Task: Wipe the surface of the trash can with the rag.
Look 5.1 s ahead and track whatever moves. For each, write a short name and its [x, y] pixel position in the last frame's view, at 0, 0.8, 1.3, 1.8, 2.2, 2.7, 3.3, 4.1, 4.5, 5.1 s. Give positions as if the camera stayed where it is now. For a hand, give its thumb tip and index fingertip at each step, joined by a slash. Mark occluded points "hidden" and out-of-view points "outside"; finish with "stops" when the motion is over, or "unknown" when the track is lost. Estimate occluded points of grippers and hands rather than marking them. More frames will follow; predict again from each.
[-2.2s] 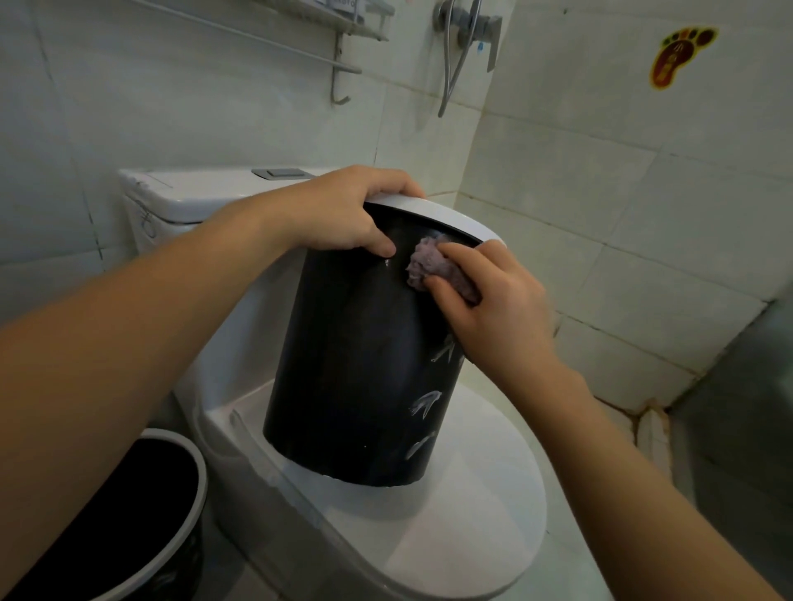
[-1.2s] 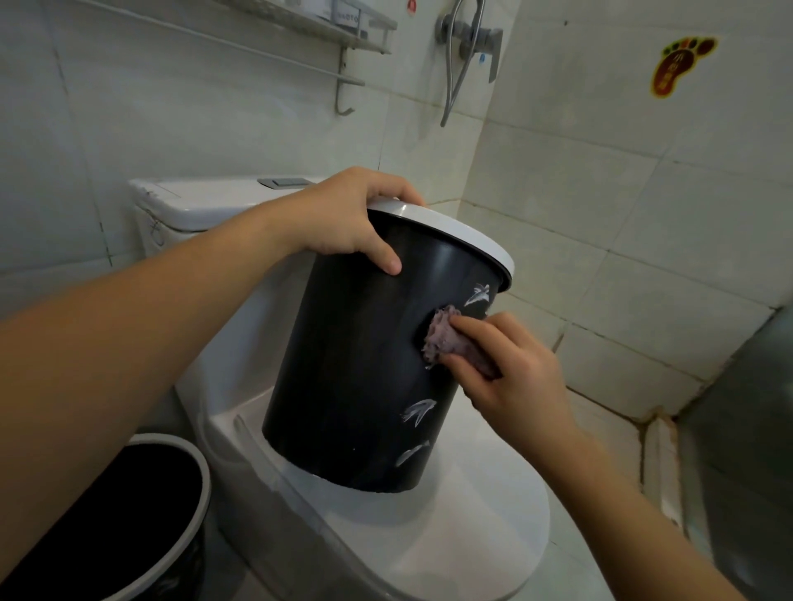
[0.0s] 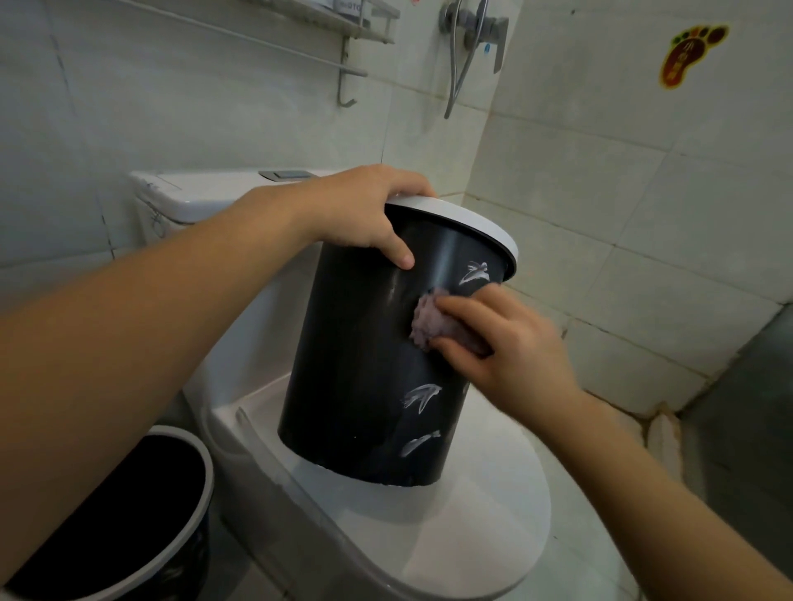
black trash can with white rim and white smears: [389, 342] [385, 335] [384, 334] [385, 332] [384, 331] [383, 333] [378, 330] [376, 333] stops
mauve rag: [437, 323] [421, 380] [413, 416] [404, 448] [389, 463] [410, 453] [409, 446] [396, 435] [407, 413] [416, 362]
left hand: [413, 265]/[438, 215] [403, 259]/[424, 211] [398, 259]/[417, 212] [400, 257]/[419, 212] [400, 257]/[417, 213] [408, 261]/[409, 214] [394, 253]/[419, 193] [403, 260]/[444, 191] [401, 261]/[435, 196] [404, 262]/[437, 199]
right hand: [441, 334]/[442, 297] [428, 387]/[425, 347] [420, 419]/[417, 381] [411, 451]/[405, 414] [399, 466]/[390, 431] [418, 456]/[412, 421] [413, 452]/[410, 415] [405, 440]/[399, 402] [415, 419]/[407, 380] [421, 371]/[415, 334]

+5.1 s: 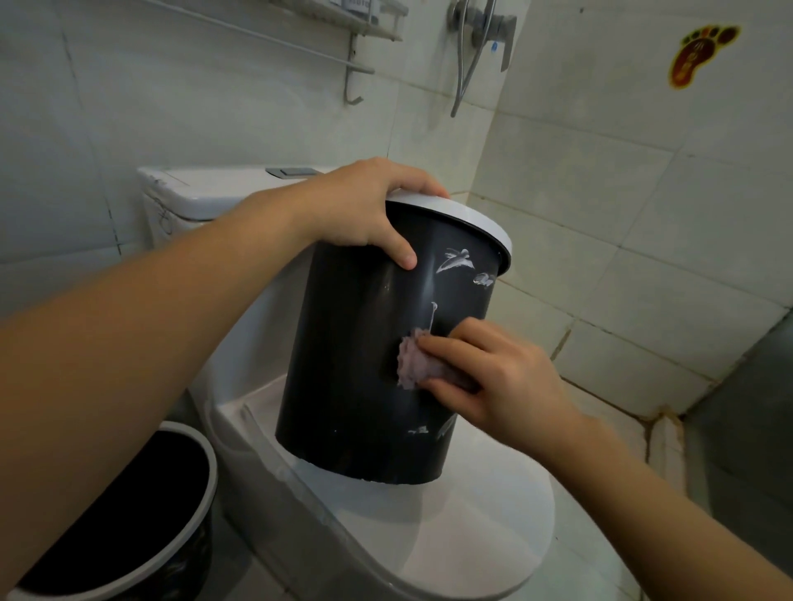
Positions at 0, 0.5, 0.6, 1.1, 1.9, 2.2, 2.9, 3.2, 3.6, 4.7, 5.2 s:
mauve rag: [423, 362] [421, 342] [427, 329] [476, 257] [445, 303] [435, 336] [428, 383] [414, 448] [424, 421] [400, 465] [399, 432]
left hand: [411, 261]/[446, 198] [410, 263]/[445, 197] [412, 263]/[446, 196] [414, 266]/[452, 201] [408, 265]/[444, 201] [404, 263]/[441, 200] [402, 261]/[437, 201] [402, 260]/[437, 200] [397, 255]/[429, 200] stops
right hand: [428, 371]/[422, 333] [427, 348]/[426, 312] [434, 334]/[431, 301] [475, 263]/[478, 238] [448, 312]/[448, 278] [442, 343]/[439, 308] [435, 391]/[434, 356] [422, 446]/[416, 419] [429, 427]/[428, 392] [410, 463]/[400, 434] [411, 429]/[401, 396]

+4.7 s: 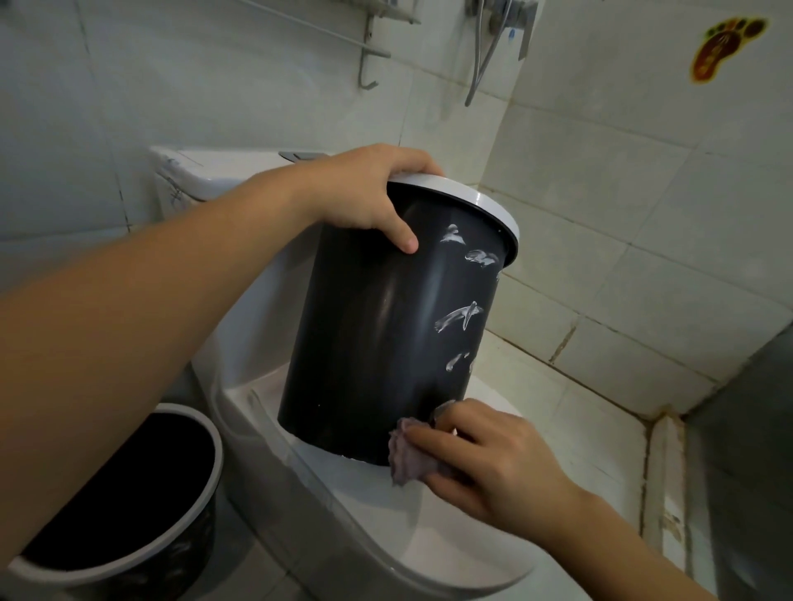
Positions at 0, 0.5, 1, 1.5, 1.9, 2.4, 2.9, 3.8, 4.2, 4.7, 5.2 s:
black trash can with white rim and white smears: [389, 322] [391, 325] [392, 328] [393, 330] [391, 330] [391, 332] [391, 332] [392, 332] [392, 327] [395, 326] [409, 322]
mauve rag: [411, 455] [411, 422] [442, 303] [457, 232] [460, 277] [473, 258] [461, 250] [451, 323] [452, 328] [424, 415] [432, 404]
left hand: [412, 249]/[441, 190] [416, 250]/[445, 193] [420, 255]/[449, 196] [422, 258]/[454, 200] [418, 254]/[448, 199] [420, 258]/[452, 200] [421, 258]/[456, 200] [412, 258]/[444, 200] [410, 253]/[441, 196] [408, 253]/[444, 194] [415, 250]/[459, 186]
right hand: [421, 453]/[411, 424] [423, 420]/[413, 386] [446, 310]/[450, 276] [455, 240]/[464, 214] [460, 285]/[463, 259] [471, 266]/[475, 239] [459, 257]/[466, 228] [455, 334]/[455, 298] [456, 338]/[459, 304] [431, 419]/[428, 384] [440, 409]/[434, 372]

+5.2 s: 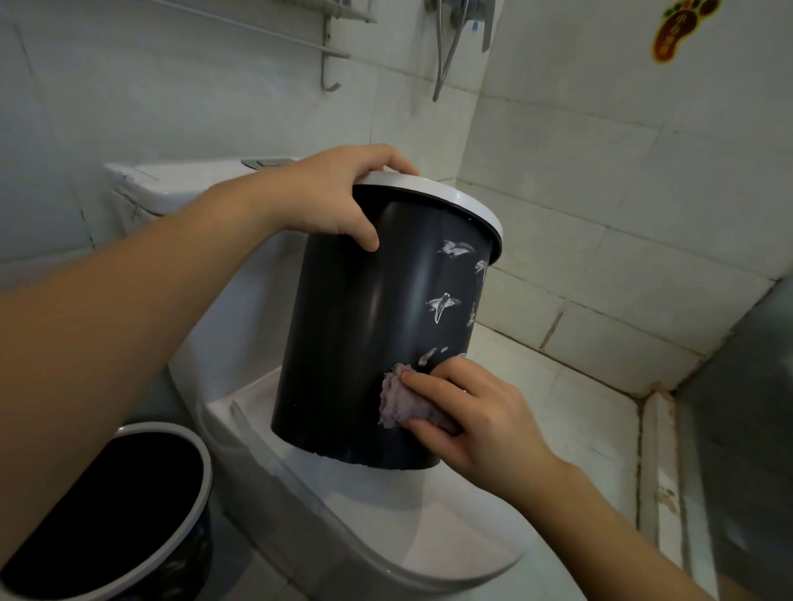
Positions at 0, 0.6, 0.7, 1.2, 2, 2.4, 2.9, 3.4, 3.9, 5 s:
black trash can with white rim and white smears: [378, 321] [381, 326] [379, 326] [374, 326] [369, 324] stops
mauve rag: [404, 400] [409, 404] [412, 403] [416, 369] [402, 437] [427, 285] [434, 273] [427, 277] [456, 234] [429, 276]
left hand: [378, 249]/[416, 182] [404, 260]/[445, 177] [407, 261]/[452, 176] [396, 257]/[434, 176] [380, 252]/[418, 174] [384, 253]/[424, 174] [388, 261]/[429, 179] [386, 262]/[426, 178] [378, 254]/[415, 175] [389, 255]/[426, 177]
right hand: [411, 405]/[405, 369] [413, 414]/[411, 373] [413, 418]/[415, 371] [422, 377]/[426, 346] [410, 437]/[407, 405] [430, 295]/[434, 270] [433, 282]/[440, 255] [426, 285]/[433, 262] [452, 238]/[457, 221] [429, 283]/[433, 256]

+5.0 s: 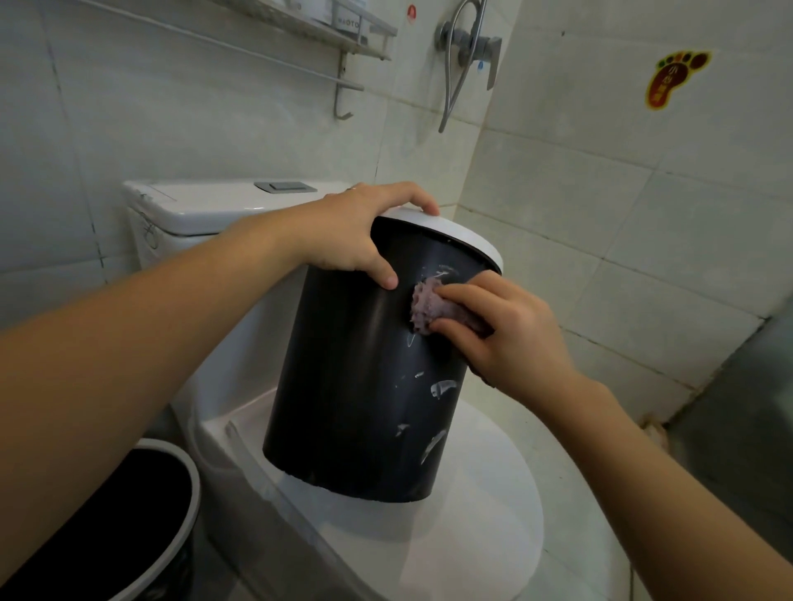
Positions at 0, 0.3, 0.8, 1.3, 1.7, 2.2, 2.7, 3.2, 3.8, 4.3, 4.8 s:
mauve rag: [436, 307] [438, 262] [435, 280] [426, 323] [405, 388] [387, 467] [392, 485] [387, 482] [419, 353] [447, 267] [461, 271]
right hand: [437, 314]/[441, 287] [436, 271]/[442, 248] [438, 290]/[443, 266] [430, 330]/[434, 306] [416, 393]/[411, 362] [400, 466]/[390, 443] [399, 487]/[392, 461] [397, 480]/[390, 454] [421, 360]/[421, 333] [444, 272]/[450, 254] [459, 277]/[466, 260]

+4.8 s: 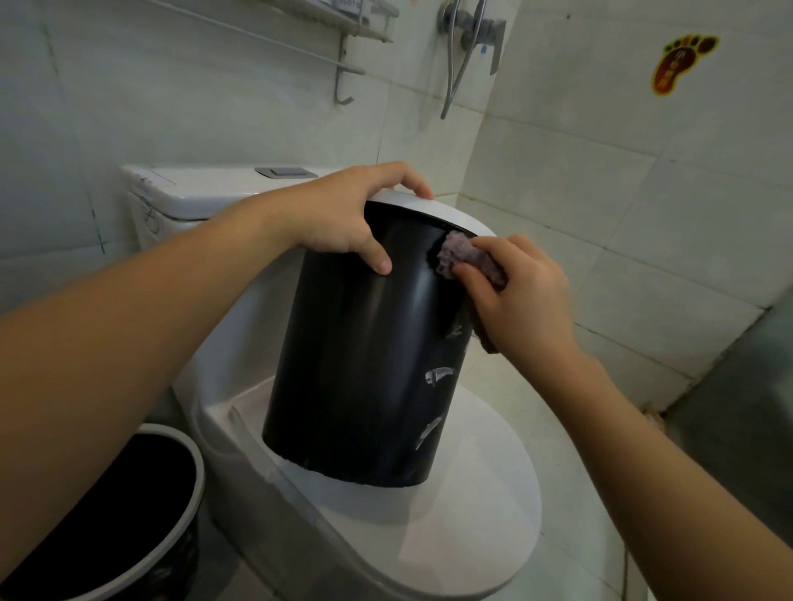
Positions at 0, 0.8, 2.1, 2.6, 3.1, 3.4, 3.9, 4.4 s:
mauve rag: [463, 257] [470, 262] [461, 250] [460, 253] [437, 301] [417, 345] [413, 367] [411, 362]
left hand: [388, 270]/[428, 199] [396, 262]/[412, 200] [404, 272]/[450, 202] [398, 272]/[446, 199] [398, 274]/[444, 199] [391, 273]/[437, 201] stops
right hand: [461, 262]/[469, 246] [462, 268]/[476, 245] [456, 256]/[467, 238] [456, 260]/[466, 238] [441, 308]/[446, 285] [423, 352]/[428, 323] [418, 377]/[422, 347] [417, 374]/[421, 346]

